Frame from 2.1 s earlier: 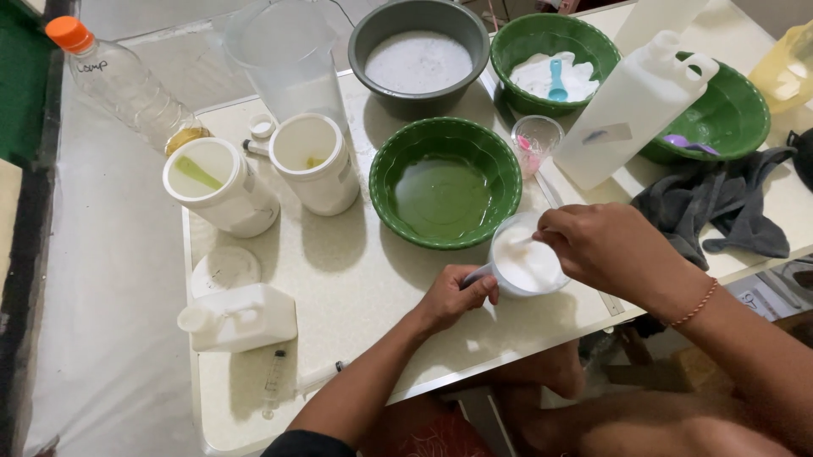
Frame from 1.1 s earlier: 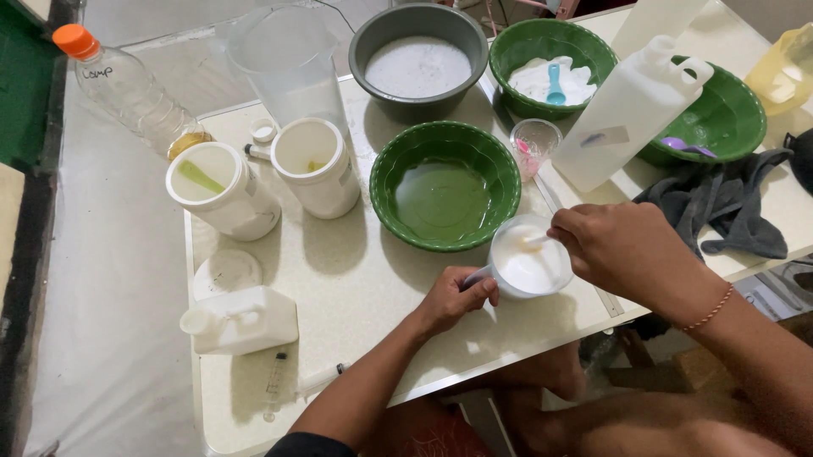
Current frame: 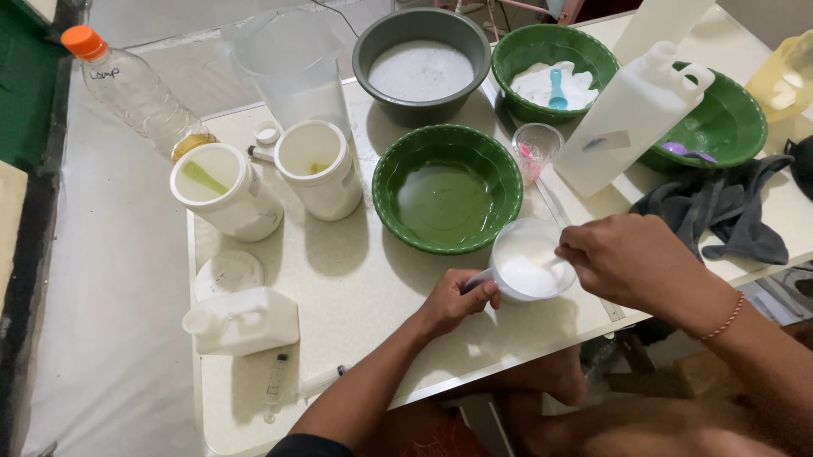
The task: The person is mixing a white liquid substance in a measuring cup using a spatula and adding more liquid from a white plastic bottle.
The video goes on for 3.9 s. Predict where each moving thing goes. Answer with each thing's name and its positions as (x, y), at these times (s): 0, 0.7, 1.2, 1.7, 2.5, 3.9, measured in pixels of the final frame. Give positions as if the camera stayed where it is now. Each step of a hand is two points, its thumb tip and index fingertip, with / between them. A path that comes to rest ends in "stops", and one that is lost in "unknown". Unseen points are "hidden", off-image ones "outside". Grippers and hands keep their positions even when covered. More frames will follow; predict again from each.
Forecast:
white spatula with yellow tip: (556, 256) (551, 257) (544, 237) (539, 255) (537, 238) (548, 251)
right hand: (565, 253)/(587, 256) (560, 259)/(572, 256) (550, 242)/(550, 231) (548, 258)/(541, 248) (547, 241)/(545, 229) (546, 246)/(549, 244)

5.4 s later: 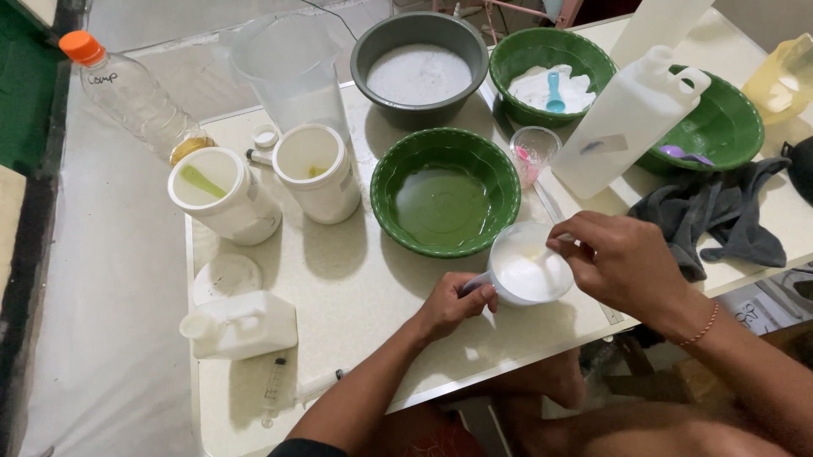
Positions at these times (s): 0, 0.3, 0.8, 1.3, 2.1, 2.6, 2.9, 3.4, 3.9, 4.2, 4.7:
white spatula with yellow tip: (549, 249) (549, 247) (540, 240) (549, 252) (546, 263) (536, 262) (539, 244) (552, 255) (537, 257) (536, 258) (543, 244)
right hand: (556, 243)/(555, 241) (558, 239)/(557, 241) (551, 234)/(553, 229) (550, 239)/(551, 242) (550, 254)/(552, 255) (540, 248)/(535, 247) (542, 243)/(545, 235) (554, 239)/(558, 239) (542, 246)/(534, 244) (536, 254)/(537, 253) (547, 238)/(548, 232)

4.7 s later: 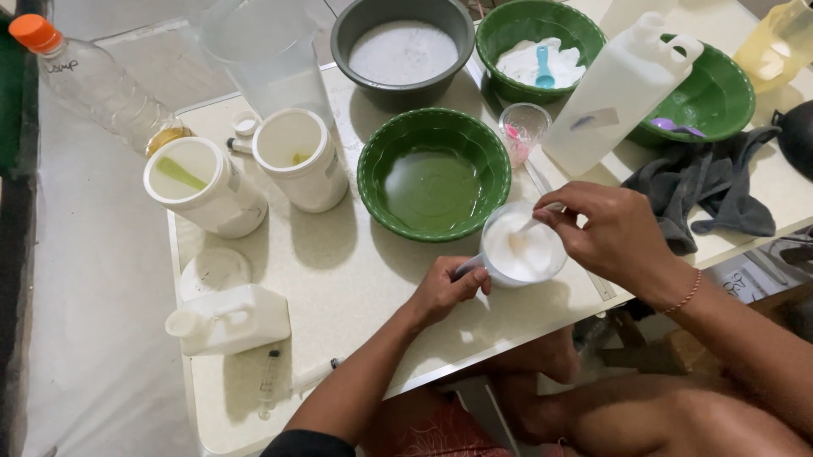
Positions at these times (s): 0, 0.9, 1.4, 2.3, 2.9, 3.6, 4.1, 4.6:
white spatula with yellow tip: (533, 222) (532, 226) (540, 238) (535, 225) (520, 230) (539, 235) (528, 243) (518, 239)
right hand: (538, 216)/(538, 210) (539, 218)/(539, 215) (540, 226)/(541, 226) (539, 220)/(538, 217) (524, 231)/(521, 225) (540, 224)/(540, 224) (528, 238)/(528, 233) (521, 240)/(517, 235)

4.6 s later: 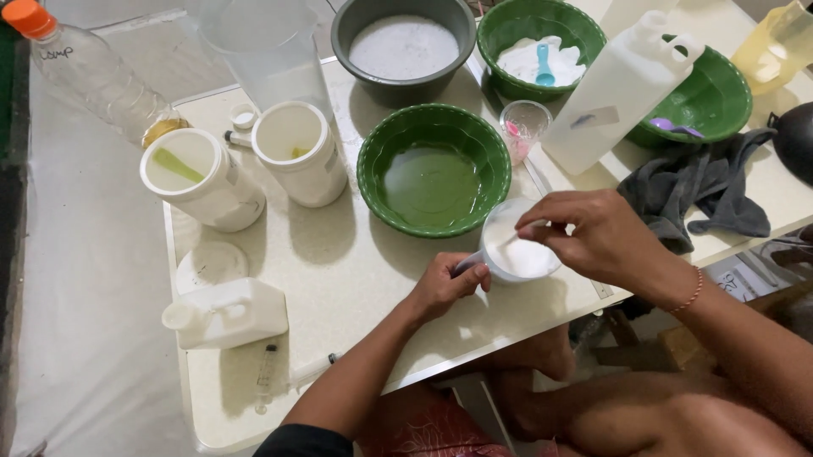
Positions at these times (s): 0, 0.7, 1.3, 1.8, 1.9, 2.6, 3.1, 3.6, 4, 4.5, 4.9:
white spatula with yellow tip: (518, 235) (537, 221) (531, 215) (536, 227) (523, 218) (539, 231) (529, 240) (525, 222) (531, 241) (523, 219) (540, 237)
right hand: (522, 236)/(518, 231) (547, 208)/(541, 210) (541, 207)/(537, 205) (540, 213)/(539, 215) (532, 215)/(529, 212) (549, 214)/(541, 217) (531, 236)/(528, 232) (536, 218)/(528, 214) (530, 237)/(529, 236) (529, 216)/(525, 209) (540, 232)/(535, 227)

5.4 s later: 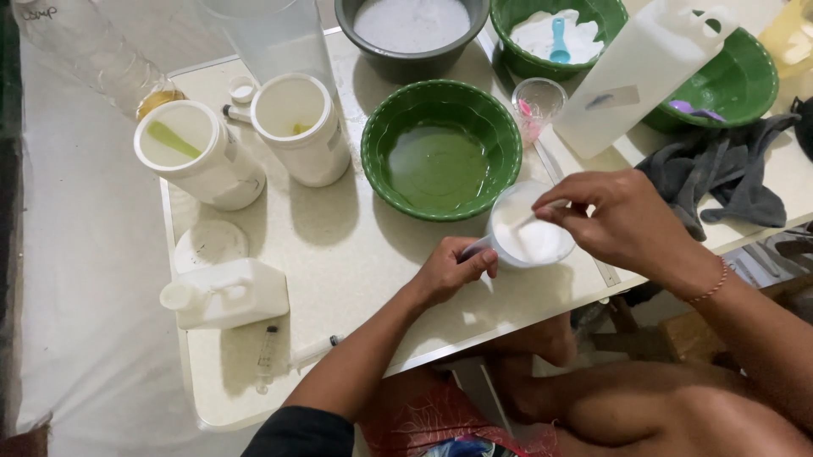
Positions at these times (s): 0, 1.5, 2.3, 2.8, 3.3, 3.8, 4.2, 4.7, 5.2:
white spatula with yellow tip: (532, 216) (525, 216) (536, 207) (546, 204) (537, 207) (561, 206) (599, 187) (652, 187) (608, 197)
right hand: (538, 218)/(536, 210) (532, 217)/(530, 211) (538, 203)/(536, 200) (555, 190)/(551, 189) (544, 199)/(543, 198) (566, 192)/(570, 194) (634, 154)/(639, 154) (718, 157)/(704, 164) (639, 173)/(641, 170)

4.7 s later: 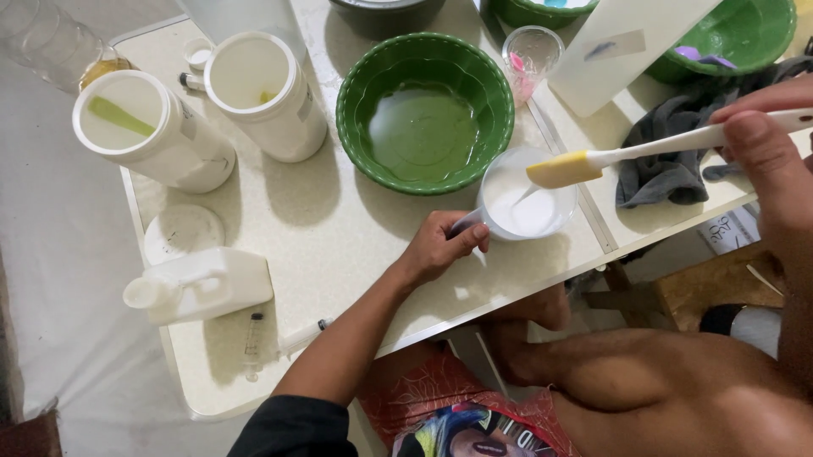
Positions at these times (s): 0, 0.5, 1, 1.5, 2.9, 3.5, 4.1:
white spatula with yellow tip: (661, 146) (612, 160) (547, 182) (532, 169) (540, 193) (523, 173) (537, 184)
right hand: (738, 109)/(720, 117) (647, 131)/(649, 128) (563, 173)/(563, 173) (546, 157)/(547, 157) (542, 181)/(542, 178) (528, 162)/(526, 164) (537, 175)/(543, 176)

